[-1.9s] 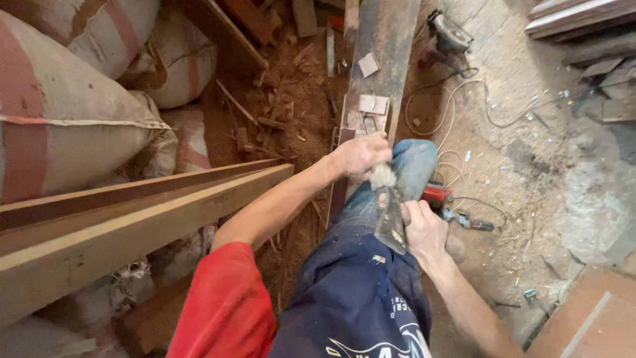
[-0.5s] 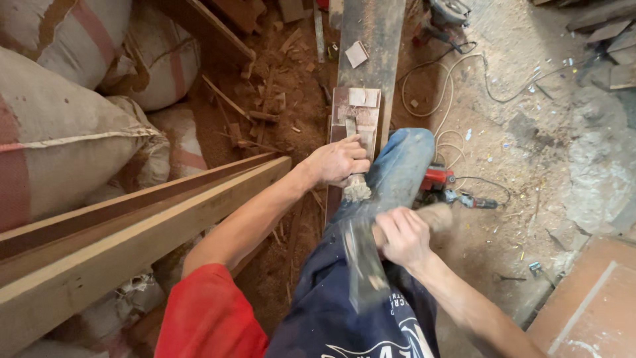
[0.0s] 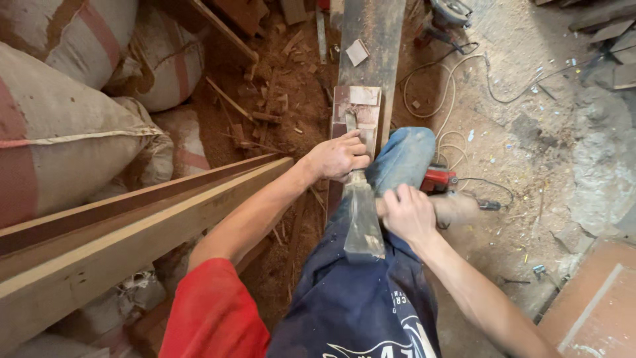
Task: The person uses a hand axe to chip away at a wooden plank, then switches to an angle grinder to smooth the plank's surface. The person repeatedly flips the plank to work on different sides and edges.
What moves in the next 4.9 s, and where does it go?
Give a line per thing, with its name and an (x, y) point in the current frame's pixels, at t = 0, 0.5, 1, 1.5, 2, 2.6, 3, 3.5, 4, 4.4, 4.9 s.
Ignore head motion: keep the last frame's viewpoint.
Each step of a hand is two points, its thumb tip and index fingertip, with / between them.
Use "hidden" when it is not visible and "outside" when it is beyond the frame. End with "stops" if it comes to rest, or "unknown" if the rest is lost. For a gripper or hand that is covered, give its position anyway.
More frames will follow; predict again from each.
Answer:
hand axe with wooden handle: (390, 214) (381, 219) (399, 227) (394, 237) (396, 215) (402, 246) (398, 212) (395, 206) (398, 195) (452, 193) (417, 175)
chisel with frayed handle end: (354, 159) (353, 160) (363, 146) (373, 162) (369, 159) (367, 160) (375, 150) (364, 78) (380, 87) (380, 122) (382, 124)
left hand: (349, 178)/(363, 166) (355, 168)/(357, 165) (372, 150)/(368, 141) (374, 171)/(376, 160) (370, 173)/(373, 164) (366, 162)/(371, 153) (369, 149)/(373, 139) (401, 75)/(383, 58) (399, 99)/(393, 88) (394, 127)/(387, 121) (403, 125)/(394, 117)
right hand: (388, 208)/(390, 202) (385, 218)/(384, 207) (389, 205)/(394, 208) (383, 221)/(392, 214) (398, 208)/(399, 201) (396, 217)/(397, 216) (399, 199)/(400, 198) (389, 200)/(398, 196) (395, 201)/(398, 194) (431, 198)/(439, 182) (397, 176)/(417, 148)

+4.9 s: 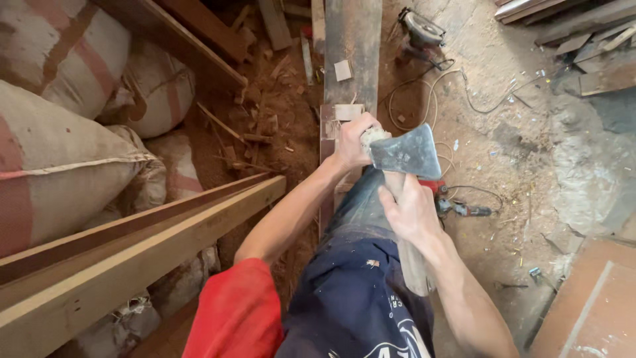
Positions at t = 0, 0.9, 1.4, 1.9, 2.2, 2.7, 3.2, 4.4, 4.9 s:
hand axe with wooden handle: (402, 184) (428, 191) (380, 147) (413, 164) (450, 141) (376, 151) (375, 207) (431, 253) (436, 287)
chisel with frayed handle end: (370, 139) (360, 90) (349, 109) (354, 81) (350, 91) (332, 92) (372, 213) (417, 252) (428, 292)
left hand: (390, 140)/(380, 132) (378, 92)/(373, 80) (368, 107)/(366, 101) (375, 84)/(370, 80) (368, 94)/(363, 89) (355, 102)/(348, 96) (389, 206)/(367, 194) (319, 239)/(308, 238) (377, 263)/(369, 266)
right hand: (383, 185)/(401, 159) (405, 187)/(412, 180) (363, 150)/(376, 141) (390, 160)/(399, 154) (415, 149)/(425, 138) (354, 161)/(361, 156) (366, 186)/(353, 187) (418, 240)/(415, 244) (421, 278)/(424, 285)

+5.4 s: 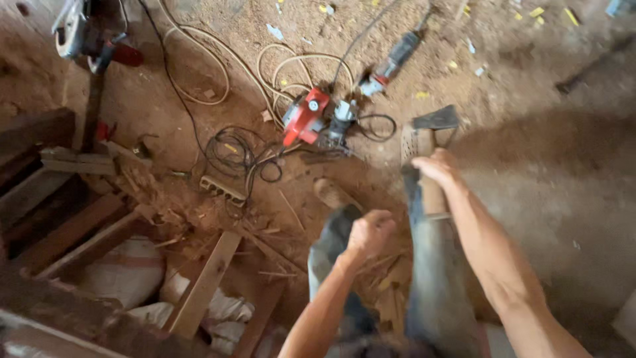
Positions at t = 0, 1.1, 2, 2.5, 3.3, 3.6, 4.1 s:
hand axe with wooden handle: (430, 154) (487, 131) (487, 131) (487, 131) hidden hidden hidden
notched wooden plank: (80, 339) (80, 339) (80, 339) (80, 339) (80, 339) outside (172, 357)
grey and red angle grinder: (392, 62) (411, 115) (296, 238) outside outside outside outside
red electric planer: (304, 117) (319, 116) (413, 160) stops
left hand: (388, 220)/(384, 212) (321, 135)/(312, 123) (286, 214)/(280, 205) outside outside outside outside/(233, 353)
right hand: (417, 162)/(429, 166) (417, 145)/(445, 123) (311, 246)/(311, 213) outside outside outside outside

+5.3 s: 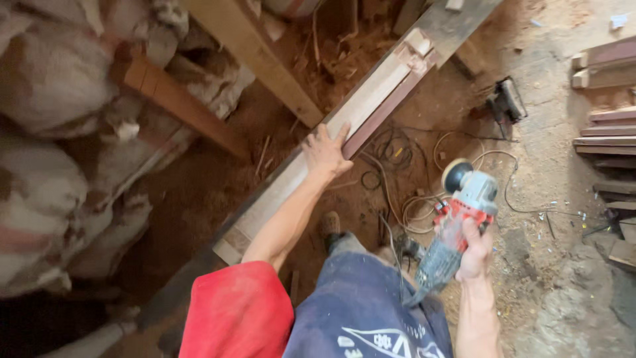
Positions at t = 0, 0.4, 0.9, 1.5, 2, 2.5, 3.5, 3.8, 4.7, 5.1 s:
notched wooden plank: (323, 149) (303, 154) (300, 160) stops
grey and red angle grinder: (457, 229) (422, 199) (333, 186) (279, 261) (293, 245) (315, 223) (346, 190) (303, 225) (324, 208) (372, 167)
left hand: (347, 166)/(348, 124) (332, 173)/(319, 132) (372, 240)/(341, 211) (300, 284)/(290, 256) (305, 262)/(300, 238) (329, 238)/(318, 216) (362, 202)/(343, 183) (316, 236)/(311, 215) (336, 224)/(325, 201) (387, 179)/(369, 156)
right hand: (471, 220)/(460, 202) (453, 191)/(418, 175) (339, 186)/(327, 183) (270, 281)/(282, 249) (285, 263)/(305, 234) (300, 238)/(317, 216) (331, 202)/(348, 185) (295, 242)/(310, 211) (315, 223)/(330, 200) (362, 180)/(377, 159)

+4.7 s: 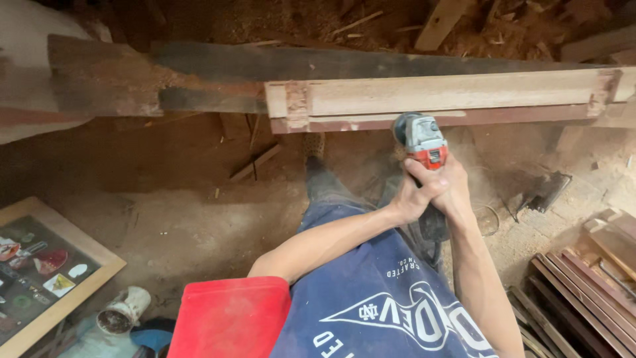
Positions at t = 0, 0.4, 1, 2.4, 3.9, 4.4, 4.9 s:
grey and red angle grinder: (428, 159) (496, 162) (473, 146) (577, 160) (605, 157) (497, 160) (426, 155)
left hand: (443, 184)/(431, 153) (520, 186)/(500, 150) (503, 166)/(481, 143) (600, 189)/(581, 157) (625, 180)/(611, 161) (518, 186)/(504, 153) (442, 178)/(429, 151)
right hand: (410, 165)/(428, 155) (478, 164)/(494, 157) (458, 158)/(475, 140) (560, 159)/(574, 154) (592, 153)/(598, 148) (478, 168)/(499, 151) (410, 164)/(436, 147)

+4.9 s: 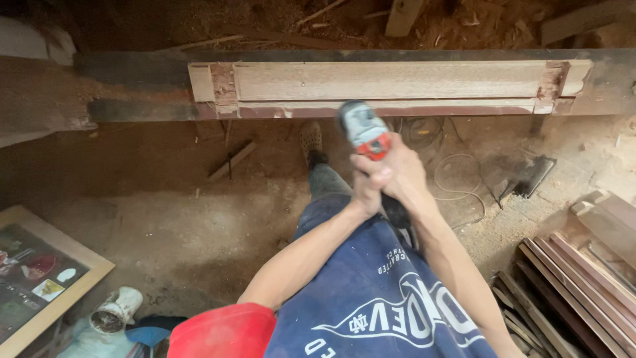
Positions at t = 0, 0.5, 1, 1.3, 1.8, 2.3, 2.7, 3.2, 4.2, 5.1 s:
grey and red angle grinder: (374, 149) (420, 153) (458, 157) (518, 157) (506, 151) (315, 146) (266, 147) (354, 157) (386, 165) (279, 143)
left hand: (386, 173)/(380, 144) (428, 179)/(421, 145) (466, 178)/(464, 156) (528, 181)/(520, 158) (520, 174)/(512, 153) (325, 169)/(330, 142) (273, 168)/(280, 144) (362, 182)/(366, 162) (393, 188)/(388, 160) (287, 164)/(291, 138)
right hand: (355, 160)/(386, 139) (399, 156)/(421, 144) (436, 157)/(459, 150) (499, 155)/(516, 151) (485, 152)/(502, 145) (294, 158)/(328, 142) (248, 161)/(283, 143) (328, 161)/(352, 150) (366, 166)/(386, 156) (262, 156)/(296, 142)

